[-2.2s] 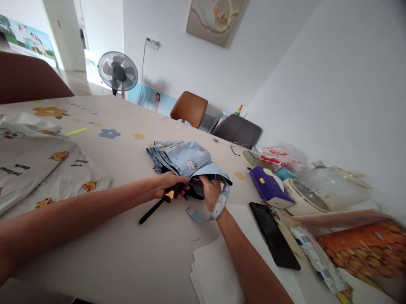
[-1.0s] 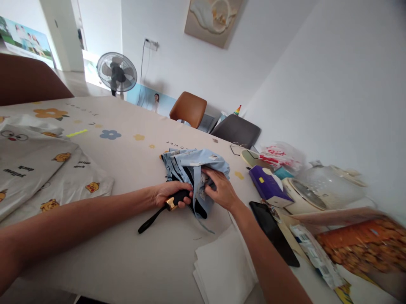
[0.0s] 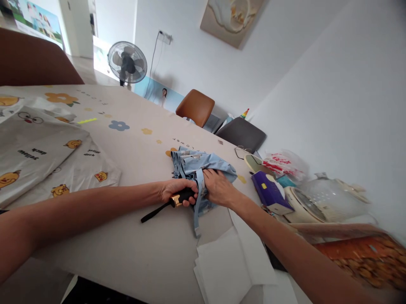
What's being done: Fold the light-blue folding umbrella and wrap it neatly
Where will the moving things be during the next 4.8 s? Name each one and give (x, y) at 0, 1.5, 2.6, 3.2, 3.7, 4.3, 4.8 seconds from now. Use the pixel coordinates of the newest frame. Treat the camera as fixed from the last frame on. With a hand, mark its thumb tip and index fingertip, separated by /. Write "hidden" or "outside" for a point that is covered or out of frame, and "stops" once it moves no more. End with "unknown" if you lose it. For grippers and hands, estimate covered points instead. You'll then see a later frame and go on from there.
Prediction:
left hand: (197, 192)/(196, 194) (197, 200)/(196, 199) (198, 204)/(195, 203) (200, 203)/(195, 201) (199, 203)/(195, 202) (203, 183)/(196, 187) (201, 182)/(194, 186)
right hand: (206, 190)/(200, 180) (201, 191)/(197, 181) (233, 166)/(232, 173) (228, 152)/(231, 153) (215, 164)/(212, 163) (233, 150)/(235, 144) (199, 155)/(200, 163)

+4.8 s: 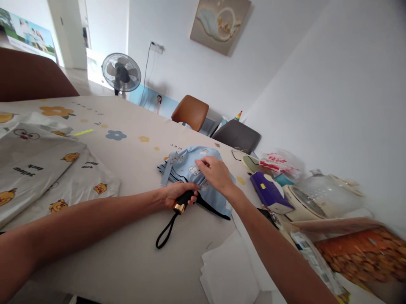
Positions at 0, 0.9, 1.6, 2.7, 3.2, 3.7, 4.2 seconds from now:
right hand: (198, 160)/(199, 168) (238, 182)/(238, 180) (243, 177)/(235, 177) (256, 176)/(240, 172) (224, 182)/(216, 181) (241, 175)/(219, 179) (206, 189)/(204, 194)

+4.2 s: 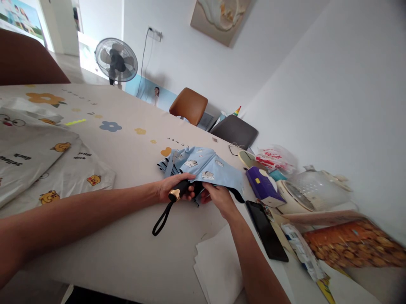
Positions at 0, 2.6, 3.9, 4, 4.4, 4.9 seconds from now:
light-blue folding umbrella: (195, 171) (187, 169) (186, 172) (186, 172) (193, 170) (203, 178)
left hand: (197, 176)/(193, 184) (195, 181)/(191, 186) (200, 183)/(191, 186) (200, 184)/(190, 187) (201, 183)/(192, 187) (202, 193)/(190, 195)
right hand: (202, 182)/(200, 187) (201, 150)/(203, 144) (186, 159)/(185, 161) (185, 158)/(184, 161) (215, 140)/(214, 140) (221, 150)/(220, 153)

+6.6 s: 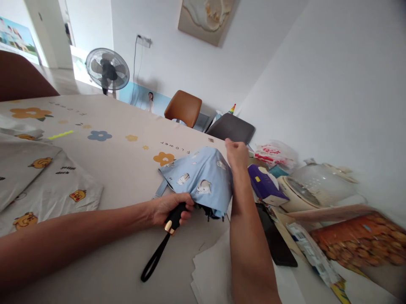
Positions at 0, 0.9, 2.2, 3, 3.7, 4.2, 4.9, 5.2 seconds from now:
light-blue folding umbrella: (197, 182) (189, 174) (179, 175) stops
left hand: (193, 203)/(187, 205) (189, 194)/(186, 194) (193, 197)/(188, 198) (191, 193)/(186, 195) (191, 194)/(186, 194) (190, 195)/(186, 194) (193, 186)/(189, 194) (195, 190)/(191, 197)
right hand: (228, 140)/(228, 147) (225, 183)/(223, 191) (188, 139)/(187, 139) (225, 156)/(222, 153) (204, 185)/(194, 177) (198, 191)/(190, 181) (195, 188)/(186, 179) (195, 192)/(187, 181)

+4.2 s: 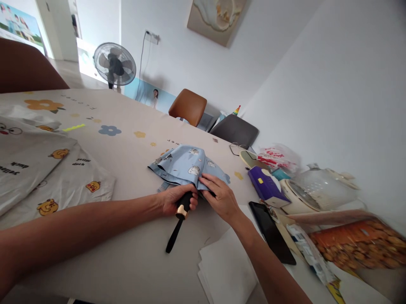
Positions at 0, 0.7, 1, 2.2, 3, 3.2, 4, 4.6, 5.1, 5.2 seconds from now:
left hand: (197, 192)/(194, 191) (201, 183)/(196, 191) (203, 188)/(198, 193) (200, 175)/(196, 178) (200, 183)/(195, 185) (200, 185)/(195, 188) stops
right hand: (205, 188)/(197, 179) (202, 186)/(194, 176) (202, 190)/(194, 179) (231, 185)/(227, 180) unknown

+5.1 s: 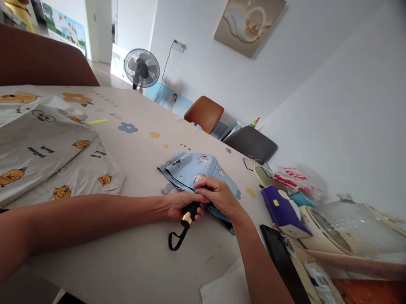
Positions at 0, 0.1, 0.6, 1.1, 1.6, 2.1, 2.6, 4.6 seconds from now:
light-blue folding umbrella: (198, 181) (198, 181) (201, 182) (203, 182) (202, 182) (202, 183) (200, 181) (209, 183)
right hand: (200, 189)/(195, 189) (199, 189)/(194, 188) (224, 189)/(221, 188) (241, 197)/(241, 201) (245, 196)/(245, 199) (237, 166)/(231, 169) (211, 204)/(213, 207) (252, 160)/(254, 166)

